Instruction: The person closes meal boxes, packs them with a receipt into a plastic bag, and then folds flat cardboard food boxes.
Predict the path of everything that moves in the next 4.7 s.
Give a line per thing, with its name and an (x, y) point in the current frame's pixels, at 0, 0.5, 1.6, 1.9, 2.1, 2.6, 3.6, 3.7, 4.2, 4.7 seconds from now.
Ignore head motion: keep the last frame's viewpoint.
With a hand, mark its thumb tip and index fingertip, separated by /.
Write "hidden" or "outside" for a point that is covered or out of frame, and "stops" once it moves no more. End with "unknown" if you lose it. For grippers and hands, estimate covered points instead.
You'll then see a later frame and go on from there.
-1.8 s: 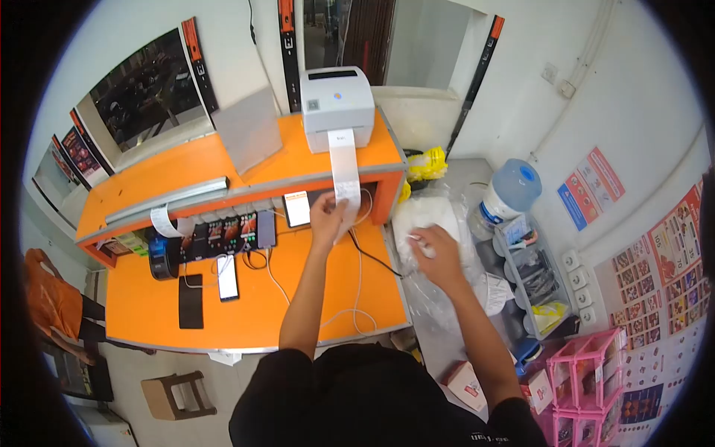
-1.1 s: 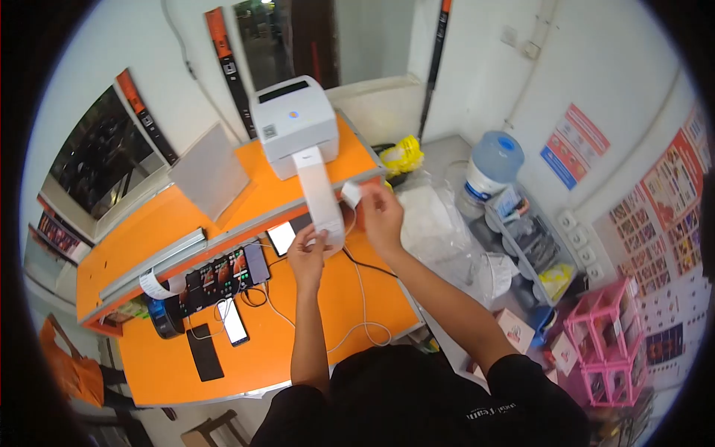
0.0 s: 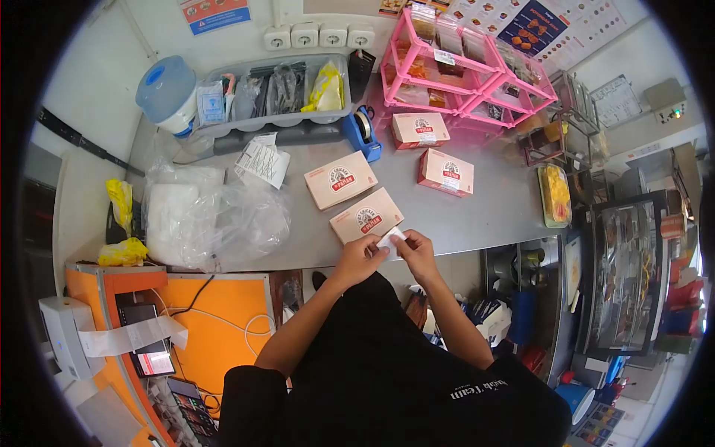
long white label backing strip: (134, 336) (134, 336) (134, 336) (134, 336) (134, 336) (116, 324) (134, 339) (129, 342) (136, 343) (136, 343)
small white sticker label: (391, 241) (385, 237) (375, 232) hidden hidden hidden hidden hidden hidden hidden
small white sticker label: hidden hidden hidden hidden hidden hidden (131, 289) (165, 303) (313, 212) (401, 211)
peach meal box with red logo: (366, 218) (367, 216) (364, 216) (366, 211) (363, 206) (367, 215) (367, 215) (367, 215) (367, 215) (379, 226)
left hand: (388, 253)/(384, 243) (371, 243)/(370, 227) (370, 246)/(369, 239) (368, 242)/(366, 241) (369, 243)/(367, 238) (148, 334)/(147, 336) (158, 366)/(154, 372) (167, 357)/(168, 357) (309, 215)/(306, 215) (347, 206)/(346, 186)
right hand: (393, 238)/(393, 241) (387, 234)/(388, 242) (384, 239)/(383, 234) (386, 234)/(373, 224) (384, 236)/(376, 227) (243, 285)/(242, 272) (122, 296)/(121, 294) (154, 301)/(151, 301) (321, 203)/(319, 202) (401, 206)/(399, 208)

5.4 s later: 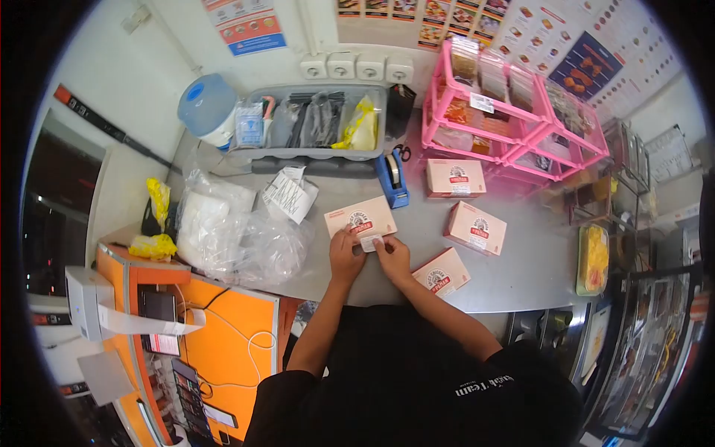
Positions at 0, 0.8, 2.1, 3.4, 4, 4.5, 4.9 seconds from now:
peach meal box with red logo: (360, 221) (360, 223) (353, 221) (272, 285) (276, 272) (283, 272) (283, 272)
clear plastic bag: (273, 249) (273, 249) (273, 249) (277, 278) (285, 255) (285, 273) (314, 265)
left hand: (365, 247)/(357, 234) (361, 250)/(359, 240) (361, 250)/(358, 242) (223, 308)/(212, 301) (229, 287)/(227, 274) (229, 313)/(225, 314) (263, 292)/(245, 295)
right hand: (375, 241)/(375, 245) (378, 236)/(388, 241) (361, 238)/(334, 210) (268, 276)/(253, 277) (281, 260)/(256, 262) (325, 264)/(314, 245) (322, 264)/(309, 245)

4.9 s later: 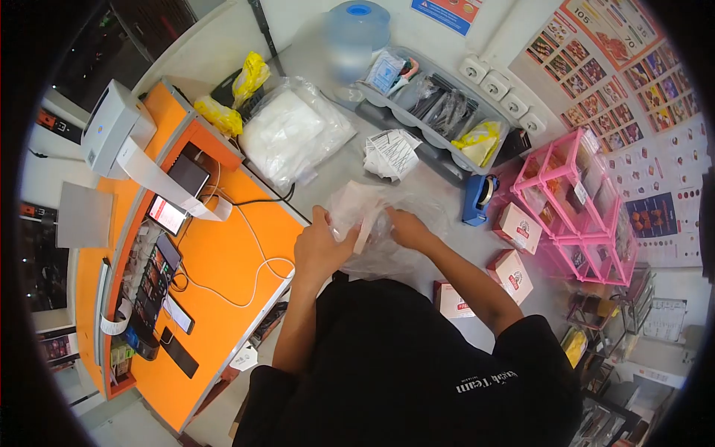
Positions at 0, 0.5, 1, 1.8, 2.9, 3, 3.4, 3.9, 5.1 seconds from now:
clear plastic bag: (380, 229) (396, 227) (382, 230) (365, 221) (389, 224) (389, 224) (390, 225) (388, 236) (366, 213)
left hand: (353, 231)/(327, 223) (420, 253)/(403, 218) (335, 211)/(342, 200) (304, 215)/(289, 196) (341, 206)/(340, 185) (325, 205)/(324, 182) (337, 208)/(348, 193) (398, 253)/(389, 218) (348, 184)/(346, 187)
right hand: (387, 232)/(386, 209) (431, 210)/(422, 198) (445, 229)/(438, 205) (433, 227)/(427, 221) (491, 237)/(488, 217) (510, 238)/(508, 209) (456, 213)/(451, 189) (407, 251)/(399, 229) (369, 179)/(368, 178)

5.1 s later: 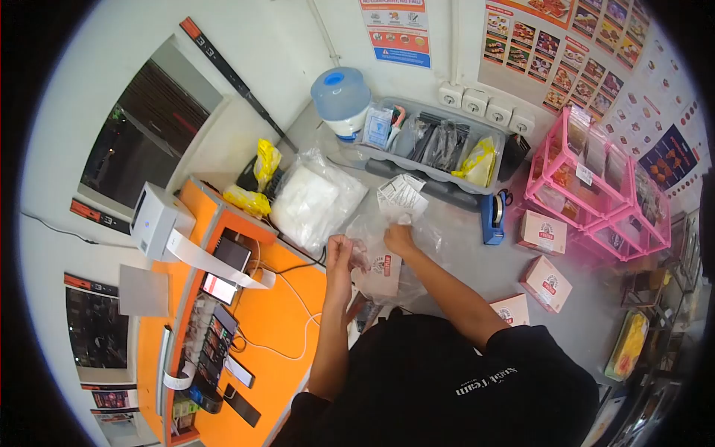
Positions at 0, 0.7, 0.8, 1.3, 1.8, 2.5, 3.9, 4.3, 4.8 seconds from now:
peach meal box with red logo: (508, 313) (508, 313) (508, 313) (508, 313) (465, 298) (431, 264) (408, 260) stops
peach and red meal box: (545, 283) (545, 283) (545, 283) (545, 283) (545, 283) (545, 283) (410, 279) (374, 273) (373, 273)
clear plastic bag: (389, 259) (389, 257) (388, 254) (396, 253) (382, 258) (401, 275) (396, 265) (383, 267) (402, 265)
left hand: (349, 241)/(350, 243) (355, 242)/(351, 241) (353, 244)/(348, 243) (350, 244)/(345, 240) (357, 274)/(345, 245) (388, 294)/(353, 246) (362, 302)/(315, 249) (356, 299)/(306, 246) (355, 296)/(307, 240)
right hand: (387, 228)/(387, 227) (383, 236)/(381, 227) (381, 229)/(374, 219) (433, 259)/(411, 240) (474, 324)/(478, 273) (412, 276)/(438, 243) (423, 289)/(391, 267) (403, 290)/(381, 284) (537, 261)/(545, 222)

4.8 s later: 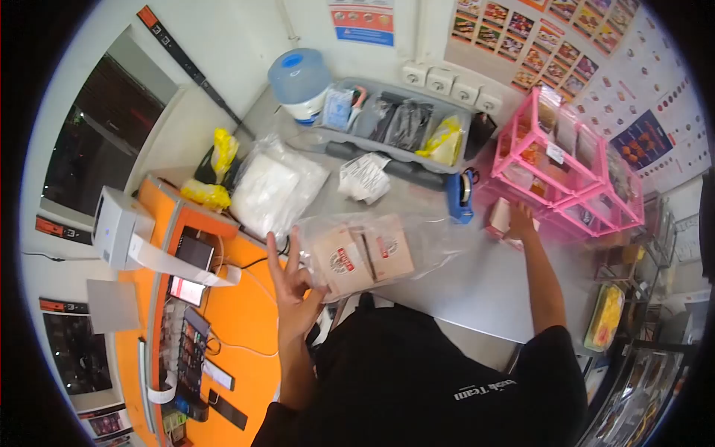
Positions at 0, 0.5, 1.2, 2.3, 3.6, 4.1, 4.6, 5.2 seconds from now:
peach and red meal box: (508, 221) (423, 283) (388, 250) (380, 254) stops
clear plastic bag: (371, 253) (357, 255) (361, 253) (367, 256) (369, 235) (351, 240) stops
printed paper receipt: (161, 393) (161, 393) (161, 393) (161, 393) (161, 393) (161, 393) (185, 379) (228, 367)
left hand: (324, 289)/(267, 233) (329, 293)/(281, 233) (324, 297)/(278, 236) (296, 281)/(295, 282) (289, 209)/(271, 206) (170, 410)/(186, 389) (184, 386)/(184, 380) (206, 355)/(224, 354)
right hand: (507, 238)/(514, 199) (433, 305)/(403, 238) (367, 246)/(392, 203) (441, 265)/(467, 247) (415, 216)/(407, 219) (397, 295)/(396, 294) (257, 354)/(259, 347) (233, 366)/(231, 360)

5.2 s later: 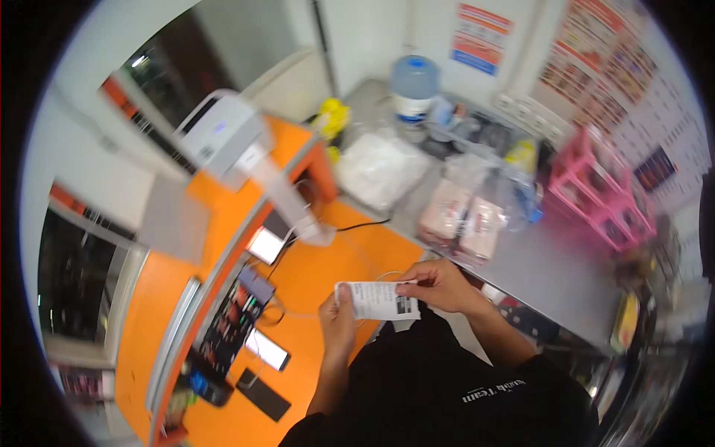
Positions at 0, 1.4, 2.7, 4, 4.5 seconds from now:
clear plastic bag: (469, 208) (470, 206) (473, 214) (463, 222) (466, 211)
left hand: (341, 288)/(361, 292) (485, 177)/(483, 180) (471, 156)/(470, 165) (482, 149)/(476, 158) (471, 141)/(465, 146)
right hand: (400, 291)/(394, 286) (508, 196)/(507, 195) (449, 238)/(453, 236) (498, 254)/(481, 254) (508, 233)/(511, 233)

